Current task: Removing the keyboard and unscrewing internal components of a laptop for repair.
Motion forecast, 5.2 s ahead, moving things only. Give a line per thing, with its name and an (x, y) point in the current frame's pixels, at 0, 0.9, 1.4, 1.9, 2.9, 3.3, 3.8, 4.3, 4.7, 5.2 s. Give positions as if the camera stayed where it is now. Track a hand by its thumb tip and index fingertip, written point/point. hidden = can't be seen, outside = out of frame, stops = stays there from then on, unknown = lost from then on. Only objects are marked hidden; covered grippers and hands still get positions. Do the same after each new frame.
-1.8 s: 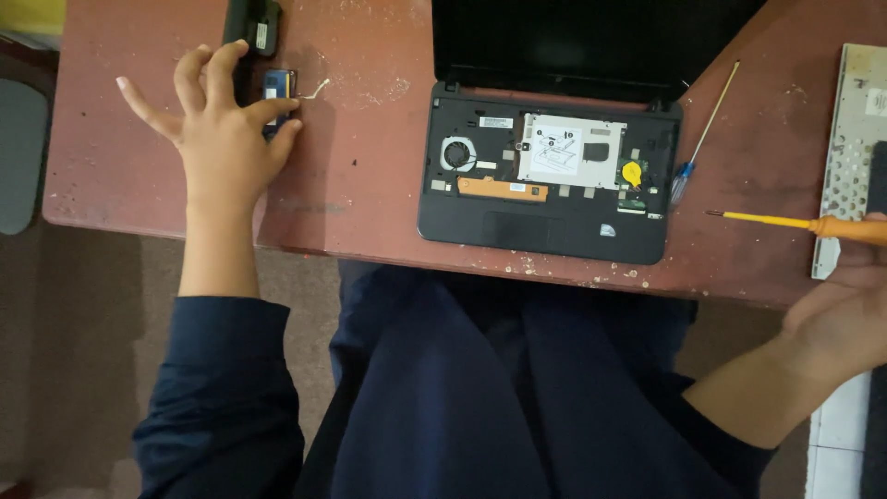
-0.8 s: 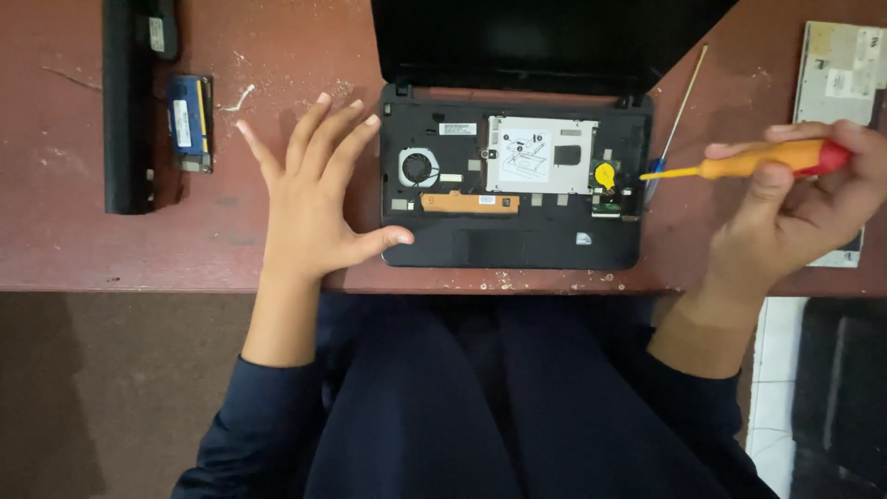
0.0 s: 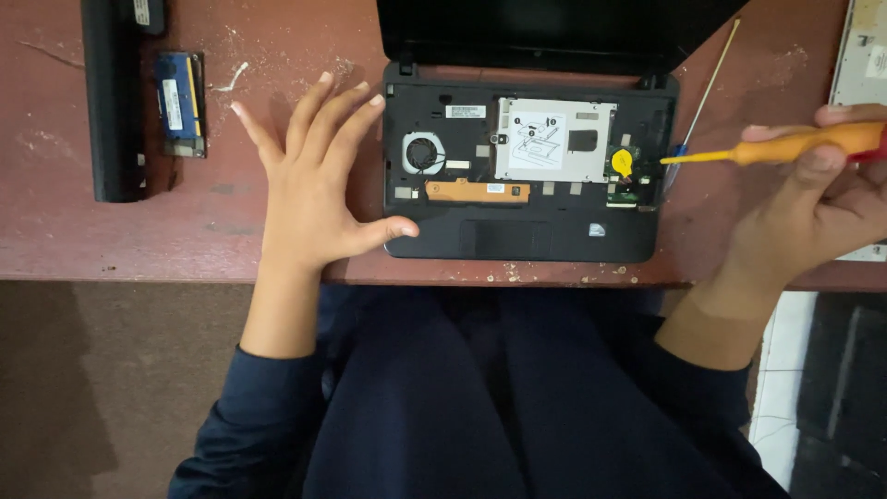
yellow screwdriver with red cap: (779, 148) (753, 146) (773, 134) (770, 132) (767, 117) (763, 144) (769, 133) (770, 149) (791, 147) (776, 147)
left hand: (422, 234)/(382, 102) (433, 245)/(396, 116) (435, 253)/(400, 119) (434, 255)/(397, 119) (433, 246)/(392, 115) stops
right hand: (828, 149)/(833, 119) (755, 148)/(791, 124) (828, 115)/(817, 80) (826, 120)/(820, 110) (774, 89)/(843, 68) (799, 122)/(818, 125) (795, 138)/(838, 99) (766, 133)/(834, 114) (814, 150)/(873, 130) (785, 153)/(837, 111)

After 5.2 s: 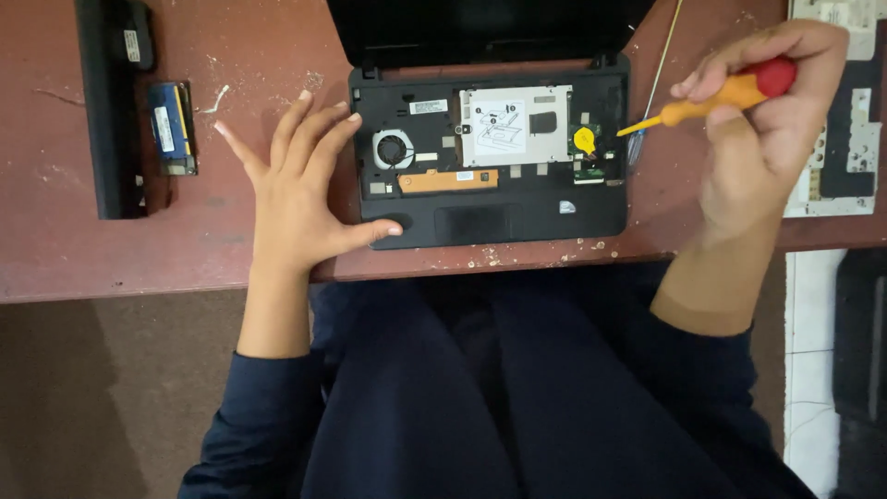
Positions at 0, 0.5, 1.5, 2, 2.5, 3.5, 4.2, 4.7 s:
yellow screwdriver with red cap: (707, 103) (692, 85) (701, 92) (700, 83) (708, 86) (716, 86) (704, 105) (712, 99)
right hand: (717, 108)/(753, 60) (711, 76)/(792, 29) (695, 76)/(768, 33) (751, 82)/(761, 20) (762, 86)/(799, 22) (770, 85)/(787, 38) (706, 90)/(744, 62) (773, 89)/(786, 31)

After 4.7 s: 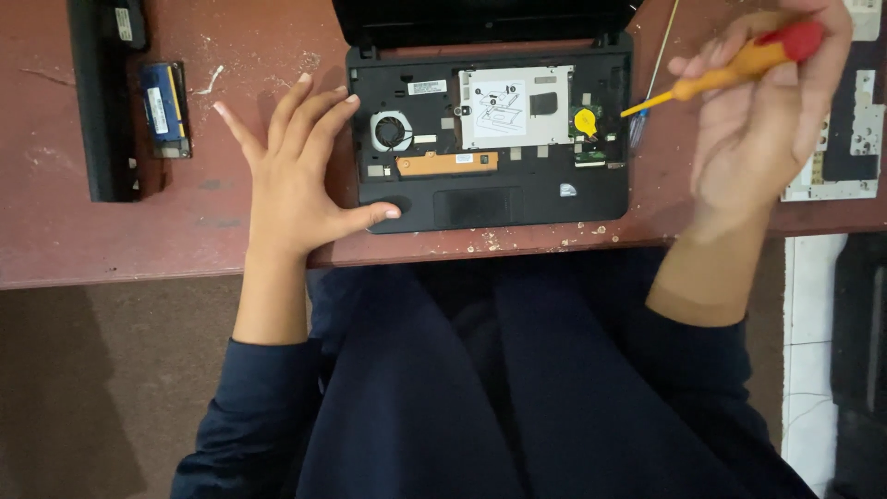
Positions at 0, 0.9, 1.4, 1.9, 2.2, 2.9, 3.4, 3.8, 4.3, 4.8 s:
yellow screwdriver with red cap: (718, 75) (705, 67) (704, 60) (701, 55) (714, 69) (719, 53) (729, 119) (705, 138) (811, 132) (851, 148)
left hand: (403, 214)/(357, 101) (404, 213)/(355, 97) (403, 214)/(354, 98) (404, 213)/(357, 100) (404, 211)/(355, 100) (403, 214)/(357, 102) (519, 208)/(483, 142) (427, 181)/(421, 176) (278, 154)/(272, 141) (286, 155)/(270, 133)
right hand: (781, 62)/(795, 1) (691, 40)/outside (736, 57)/outside (741, 49)/outside (698, 64)/(763, 13) (734, 51)/outside (788, 116)/(824, 49) (755, 137)/(789, 84) (860, 149)/(859, 120) outside/(876, 121)

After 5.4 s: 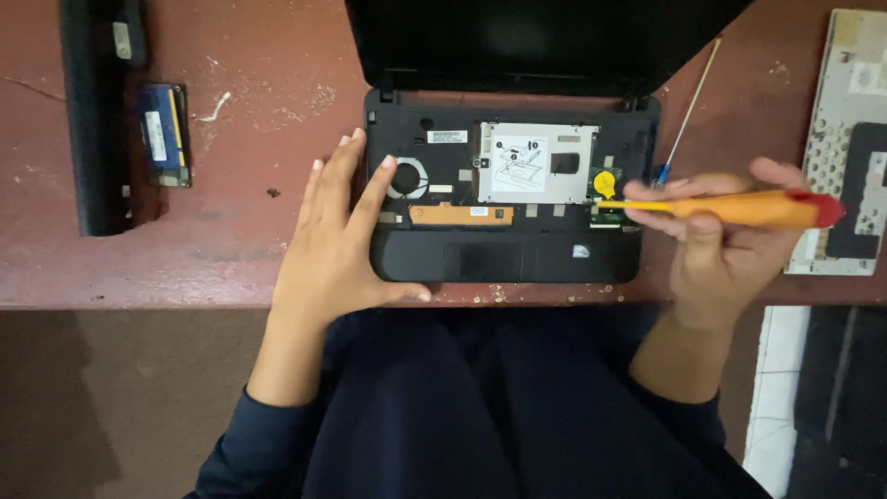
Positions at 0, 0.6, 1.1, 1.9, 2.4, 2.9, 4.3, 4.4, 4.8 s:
yellow screwdriver with red cap: (721, 208) (713, 202) (708, 203) (669, 212) (665, 204) (677, 183) (674, 192) (670, 195) (678, 176)
right hand: (700, 207)/(756, 163) (695, 198)/(737, 171) (686, 195)/(728, 173) (629, 214)/(630, 206) (637, 206)/(634, 206) (635, 190)/(665, 153) (664, 196)/(690, 158) (669, 203)/(673, 165) (658, 181)/(704, 132)

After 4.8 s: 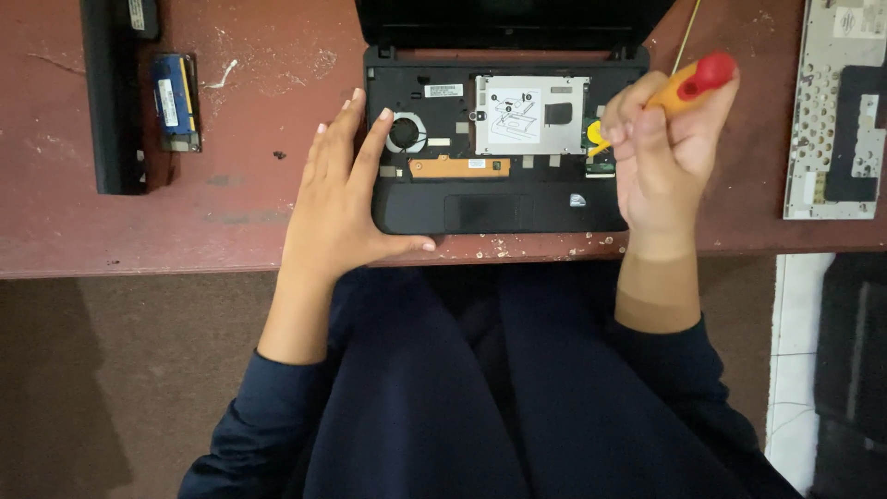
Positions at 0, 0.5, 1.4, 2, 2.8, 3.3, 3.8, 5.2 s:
yellow screwdriver with red cap: (665, 103) (657, 102) (666, 117) (668, 116) (662, 101) (666, 110) (667, 96) (635, 130)
right hand: (646, 109)/(687, 55) (664, 110)/(646, 85) (673, 130)/(657, 93) (660, 118)/(673, 89) (661, 108)/(654, 85) (641, 116)/(660, 85) (681, 111)/(670, 59) (612, 127)/(617, 124)

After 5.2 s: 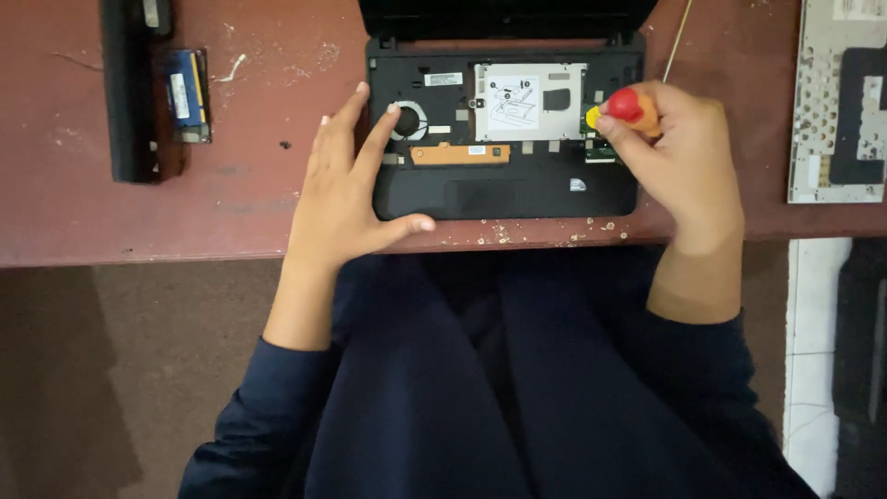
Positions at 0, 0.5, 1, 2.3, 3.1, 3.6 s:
yellow screwdriver with red cap: (631, 115) (711, 114) (698, 115) (646, 107) (658, 75) (659, 86)
right hand: (608, 114)/(614, 110) (691, 88)/(680, 102) (670, 90)/(667, 106) (602, 107)/(624, 92) (628, 85)/(683, 19) (639, 96)/(647, 60)

